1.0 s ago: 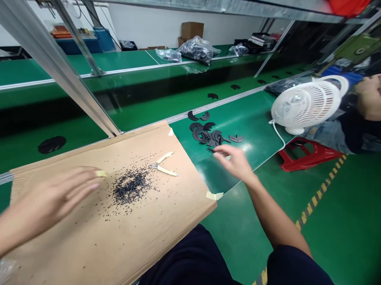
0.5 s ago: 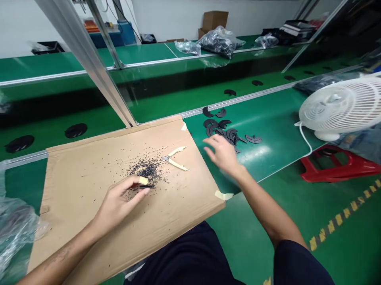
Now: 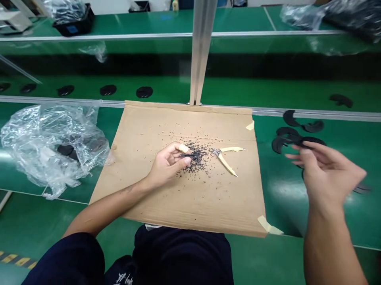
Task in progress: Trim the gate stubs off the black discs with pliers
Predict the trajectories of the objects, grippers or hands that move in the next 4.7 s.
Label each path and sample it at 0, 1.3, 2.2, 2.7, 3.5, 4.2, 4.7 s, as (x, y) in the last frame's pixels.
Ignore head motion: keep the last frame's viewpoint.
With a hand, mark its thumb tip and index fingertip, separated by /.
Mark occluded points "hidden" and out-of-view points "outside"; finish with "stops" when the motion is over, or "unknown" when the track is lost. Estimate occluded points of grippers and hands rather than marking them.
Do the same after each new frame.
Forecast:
black crescent piece with stem: (182, 156) (186, 159) (197, 174) (199, 178) (197, 181) stops
black crescent piece: (298, 150) (204, 167) (202, 164) (201, 165) (201, 169) (200, 174) (198, 172)
left hand: (192, 158)/(188, 153) (189, 157)/(191, 156) (191, 167)/(192, 171) (195, 173)/(193, 173) (195, 177)/(191, 177) (195, 179)/(190, 180) (194, 179)/(188, 180)
right hand: (301, 148)/(299, 142) (201, 168)/(197, 165) (193, 168)/(201, 171) (194, 169)/(204, 174) (193, 173)/(198, 175) (194, 175)/(194, 176) (191, 175)/(196, 178)

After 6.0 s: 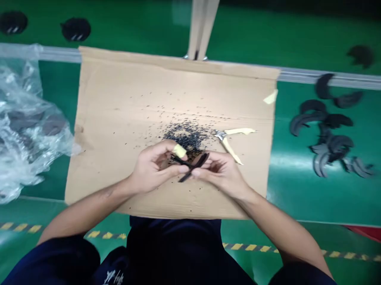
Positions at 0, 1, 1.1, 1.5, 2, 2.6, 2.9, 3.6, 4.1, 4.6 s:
yellow-handled cutting pliers: (229, 139) (229, 139) (229, 139) (228, 142) (214, 172) (245, 208) (239, 197) (230, 195) (231, 197) (232, 198)
black crescent piece with stem: (185, 163) (200, 188) (197, 182) (197, 182) (197, 182) (194, 181) (193, 180) (195, 182) stops
black crescent piece: (196, 165) (236, 166) (214, 187) (185, 170) (209, 147) (216, 172) (195, 163) (198, 170) (202, 172) (203, 173)
left hand: (188, 165)/(182, 158) (211, 184)/(225, 177) (207, 186)/(216, 184) (185, 175)/(197, 162) (205, 167)/(192, 156) (223, 191)/(213, 191) (195, 170)/(204, 153) (198, 180)/(205, 164) (203, 177)/(207, 167) (203, 175)/(207, 171)
right hand: (188, 174)/(190, 168) (252, 163)/(246, 169) (227, 186)/(222, 185) (232, 152)/(234, 133) (225, 175)/(205, 169) (295, 267)/(287, 188) (308, 208)/(277, 200) (258, 194)/(250, 196) (253, 194)/(248, 199) (255, 195)/(248, 201)

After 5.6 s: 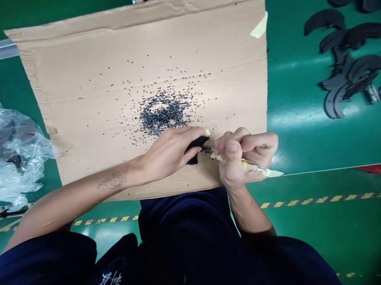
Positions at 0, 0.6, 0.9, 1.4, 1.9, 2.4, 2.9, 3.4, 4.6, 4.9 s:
yellow-handled cutting pliers: (229, 160) (229, 160) (229, 159) (230, 159) (230, 159) (228, 159) (226, 153) (228, 149) (225, 154) (225, 158)
black crescent piece: (197, 143) (198, 144) (187, 136) (197, 143) (195, 143) (196, 141) (195, 139) (197, 142) (192, 140) (193, 142)
left hand: (198, 146)/(206, 141) (200, 154)/(200, 130) (194, 149)/(181, 153) (193, 151)/(188, 155) (198, 147)/(187, 154) (198, 145)/(184, 151) (197, 142)/(182, 148) (197, 144)/(185, 149) (191, 147)/(180, 159) (192, 151)/(177, 161)
right hand: (229, 139)/(241, 153) (233, 142)/(240, 152) (233, 144)/(241, 154) (233, 144)/(241, 153) (233, 144)/(241, 152) (233, 143)/(240, 151) (238, 149)/(238, 148) (237, 150)/(235, 145) (232, 147)/(231, 145) (235, 146)/(239, 156)

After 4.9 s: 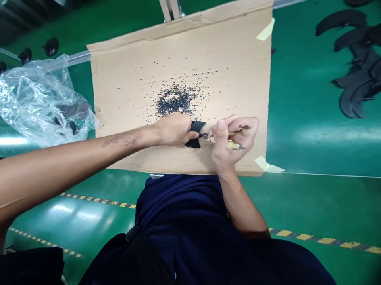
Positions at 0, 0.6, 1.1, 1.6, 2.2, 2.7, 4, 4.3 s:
yellow-handled cutting pliers: (221, 140) (223, 138) (252, 134) (271, 123) stops
black crescent piece with stem: (194, 139) (194, 137) (194, 126) (156, 90) (164, 90) (172, 99) (174, 114) (174, 103)
black crescent piece: (196, 127) (197, 126) (189, 113) (169, 90) (170, 84) (182, 91) (182, 101) (177, 94)
left hand: (195, 136)/(181, 143) (199, 134)/(185, 142) (197, 114)/(182, 139) (153, 87)/(171, 132) (155, 90)/(161, 84) (155, 99)/(163, 85) (168, 108)/(158, 120) (166, 103)/(161, 121)
right hand: (221, 119)/(227, 130) (234, 112)/(238, 127) (219, 134)/(242, 89) (159, 97)/(150, 77) (170, 98)/(172, 84) (178, 103)/(174, 104) (178, 110)/(178, 118) (177, 111)/(173, 105)

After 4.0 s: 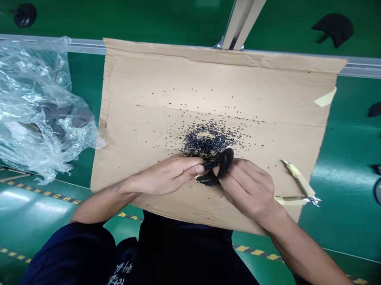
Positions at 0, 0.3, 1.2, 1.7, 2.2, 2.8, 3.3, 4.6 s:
black crescent piece with stem: (211, 174) (215, 161) (223, 155) (227, 152) (217, 161) (224, 163) (225, 164) (211, 182)
black crescent piece: (224, 161) (221, 152) (232, 145) (238, 141) (231, 157) (230, 158) (231, 163) (215, 182)
black round disc: hidden hidden hidden hidden (139, 166) (208, 155) (215, 164) (206, 182)
right hand: (217, 170)/(213, 176) (213, 167)/(213, 164) unknown

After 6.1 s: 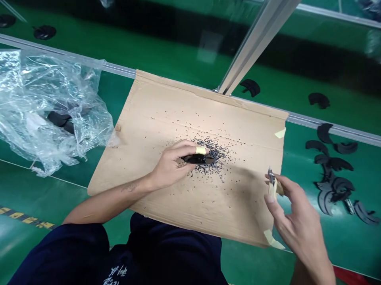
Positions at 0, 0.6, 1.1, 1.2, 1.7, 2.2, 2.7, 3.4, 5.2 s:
yellow-handled cutting pliers: (273, 190) (225, 169) (225, 172) (224, 173) (224, 168) (225, 184) (223, 174) (238, 160) hidden
black crescent piece with stem: (200, 159) (206, 158) (210, 160) (210, 159) (207, 159) (212, 165) (215, 167) (203, 121) (139, 25)
black crescent piece: (202, 159) (207, 158) (210, 160) (210, 159) (208, 159) (213, 165) (216, 168) (205, 122) (139, 25)
black round disc: (197, 159) (204, 158) (208, 161) (208, 160) (205, 160) (210, 165) (213, 168) (202, 121) (139, 25)
left hand: (198, 158)/(208, 150) (199, 161)/(210, 155) (202, 166)/(213, 158) (202, 167)/(213, 158) (200, 163)/(209, 158) (196, 164)/(210, 160) (202, 168)/(209, 162) (187, 126)/(192, 117) (146, 154)/(143, 162)
right hand: (264, 190)/(264, 173) (217, 169)/(221, 154) (220, 167)/(222, 156) (220, 167)/(221, 157) (219, 164)/(222, 154) (218, 178)/(218, 169) (222, 167)/(220, 158) (237, 157)/(237, 150) unknown

